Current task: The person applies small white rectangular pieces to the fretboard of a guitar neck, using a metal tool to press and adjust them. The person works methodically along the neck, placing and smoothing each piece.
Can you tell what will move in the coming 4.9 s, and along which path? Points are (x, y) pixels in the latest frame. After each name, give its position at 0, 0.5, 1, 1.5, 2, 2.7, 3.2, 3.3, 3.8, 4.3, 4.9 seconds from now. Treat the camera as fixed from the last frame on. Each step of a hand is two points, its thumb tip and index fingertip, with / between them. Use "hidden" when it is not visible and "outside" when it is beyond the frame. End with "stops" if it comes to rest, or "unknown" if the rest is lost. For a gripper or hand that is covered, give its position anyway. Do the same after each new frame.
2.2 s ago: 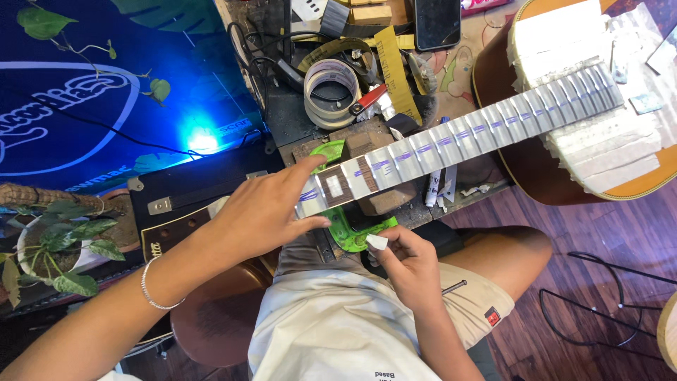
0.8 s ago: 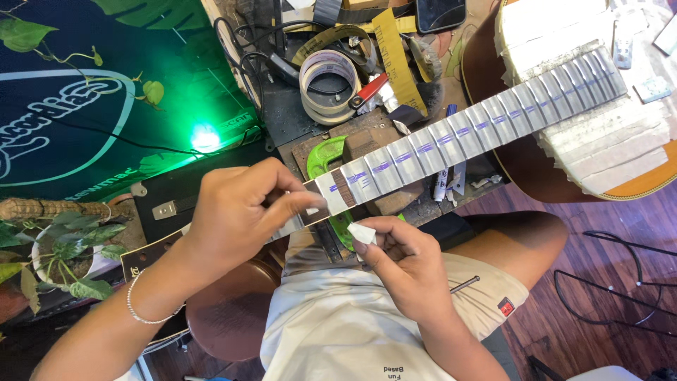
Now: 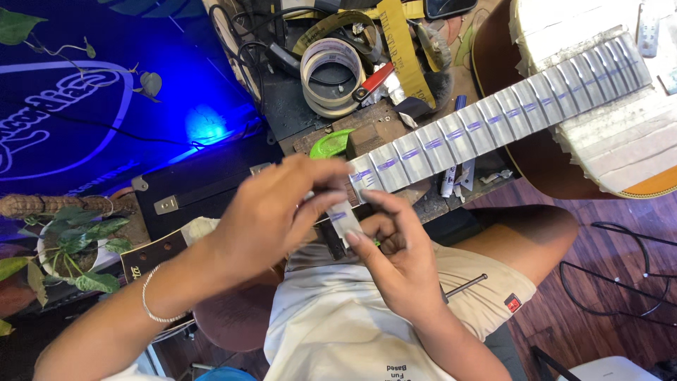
white masking tape strip with blue marks: (343, 220) (326, 224) (346, 288) (350, 227) (336, 196) (336, 188) stops
left hand: (342, 198)/(345, 171) (316, 175)/(329, 151) (330, 171)/(342, 144) (351, 280)/(372, 190) (336, 166)/(340, 154) (332, 157)/(340, 140) stops
right hand: (350, 235)/(364, 195) (343, 253)/(360, 223) (360, 282)/(376, 251) (363, 225)/(384, 199) (349, 223)/(376, 196) (357, 212)/(378, 190) (356, 212)/(376, 202) (353, 213)/(376, 207) (350, 212)/(341, 232) stops

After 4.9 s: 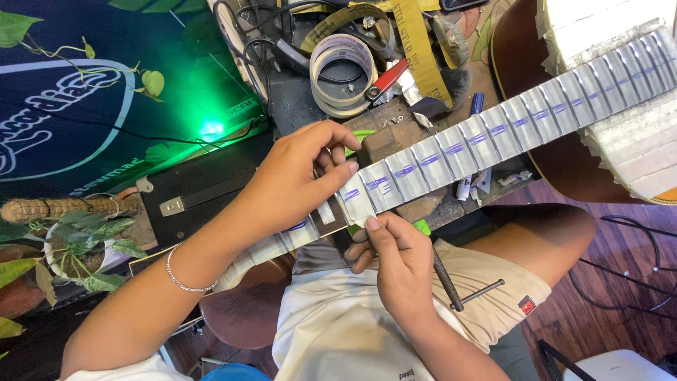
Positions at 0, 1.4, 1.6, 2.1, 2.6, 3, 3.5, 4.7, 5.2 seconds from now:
left hand: (351, 166)/(358, 151) (355, 169)/(362, 151) (350, 167)/(363, 151) (361, 206)/(363, 175) (373, 211)/(361, 160) (385, 223)/(362, 162) (355, 206)/(362, 165) (366, 218)/(358, 163) (361, 228)/(351, 166)
right hand: (372, 220)/(361, 243) (375, 221)/(360, 246) (374, 221)/(361, 245) (375, 218)/(359, 244) (374, 217)/(358, 240) (374, 222)/(359, 245) (386, 236)/(378, 250) (377, 239)/(375, 247) (377, 243)/(373, 249)

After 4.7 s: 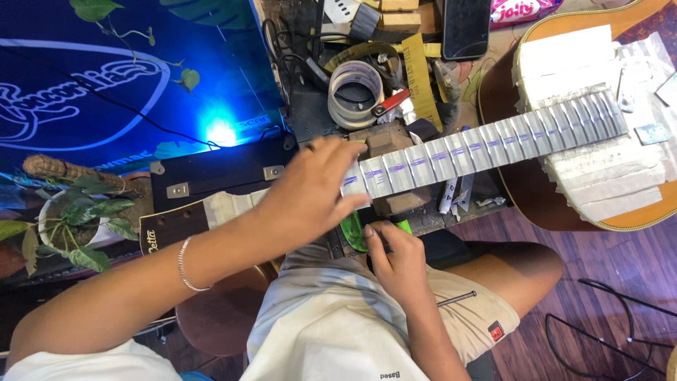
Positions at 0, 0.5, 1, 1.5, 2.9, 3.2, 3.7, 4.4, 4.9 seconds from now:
left hand: (364, 197)/(364, 150) (359, 204)/(357, 158) (297, 141)/(310, 145) (301, 175)/(315, 179) (302, 185)/(316, 186) (302, 175)/(314, 177) (298, 181)/(294, 190) (298, 175)/(285, 184) (295, 180)/(290, 190)

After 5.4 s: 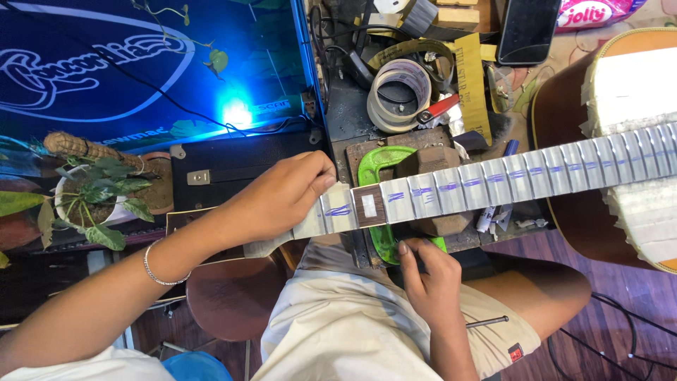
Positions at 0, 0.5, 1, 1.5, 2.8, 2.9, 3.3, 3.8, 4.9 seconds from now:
white masking tape strip with blue marks: (338, 208) (342, 210) (341, 212) (344, 213) (344, 209) (344, 209) (344, 210) (342, 206) (345, 254)
left hand: (329, 179)/(325, 186) (337, 187)/(340, 187) (337, 181)/(341, 185) (343, 183)/(343, 189) (319, 189)/(322, 179) (327, 191)/(331, 174) (334, 191)/(335, 188) (330, 218)/(331, 215) (338, 287)/(347, 286)
right hand: (406, 249)/(402, 249) (368, 206)/(367, 194) (357, 184)/(361, 184) (352, 180)/(357, 185) (355, 177)/(360, 184) (353, 179)/(358, 184) (353, 182)/(360, 187) (353, 181)/(359, 187) (349, 181)/(365, 180)

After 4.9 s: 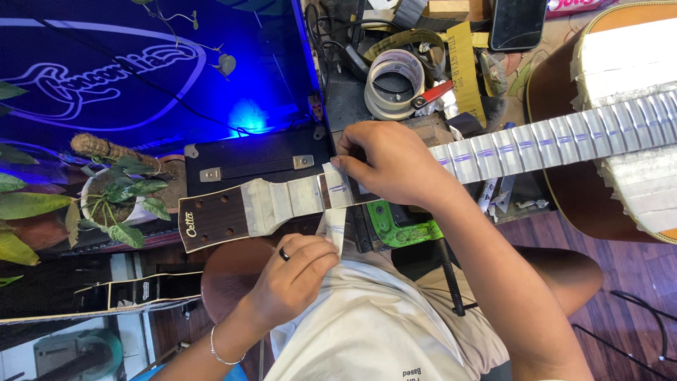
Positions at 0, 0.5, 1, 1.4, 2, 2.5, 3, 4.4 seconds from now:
white masking tape strip with blue marks: (334, 229) (349, 257) (369, 229) (373, 200) (369, 191) (368, 185) (366, 183) (367, 178)
left hand: (327, 257)/(336, 257) (340, 262)/(339, 258) (367, 225)/(365, 211) (373, 198)/(374, 179) (369, 172)/(368, 165) (367, 165)/(368, 162) stops
right hand: (338, 160)/(353, 160) (351, 147)/(354, 140) (374, 235)/(372, 243) (375, 225)/(376, 221) (369, 215)/(369, 222) (370, 207)/(369, 220) (371, 210)/(364, 223) (372, 208)/(365, 223)

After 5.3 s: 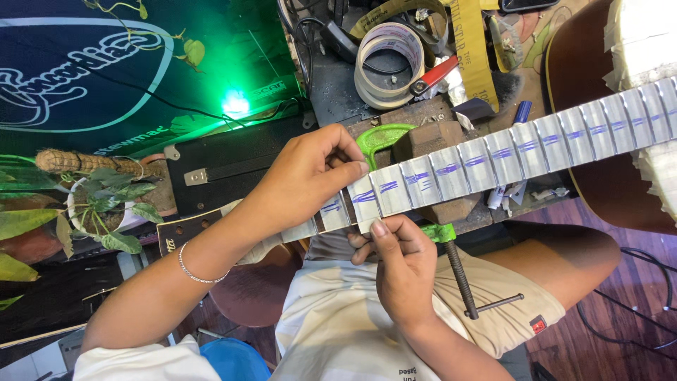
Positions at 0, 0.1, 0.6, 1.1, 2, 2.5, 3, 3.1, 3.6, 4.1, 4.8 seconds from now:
white masking tape strip with blue marks: (333, 212) (333, 212) (333, 212) (333, 212) (331, 209) (330, 216) (331, 221) (332, 224) (344, 255) (344, 265) (357, 311)
left hand: (363, 168)/(360, 166) (363, 168)/(361, 165) (363, 169)/(360, 164) (360, 169)/(366, 163) (315, 186)/(325, 157) (322, 191)/(316, 165) (323, 193)/(315, 177) (327, 198)/(321, 183) (339, 251)/(323, 250) (356, 300)/(354, 303) (351, 316)/(329, 311)
right hand: (377, 224)/(369, 240) (378, 225)/(371, 240) (377, 226)/(371, 238) (378, 222)/(370, 230) (367, 225)/(364, 233) (383, 228)/(377, 210) (380, 223)/(374, 206) (379, 225)/(372, 207) (373, 235)/(370, 211) (359, 264)/(343, 257) (363, 318)/(364, 306)

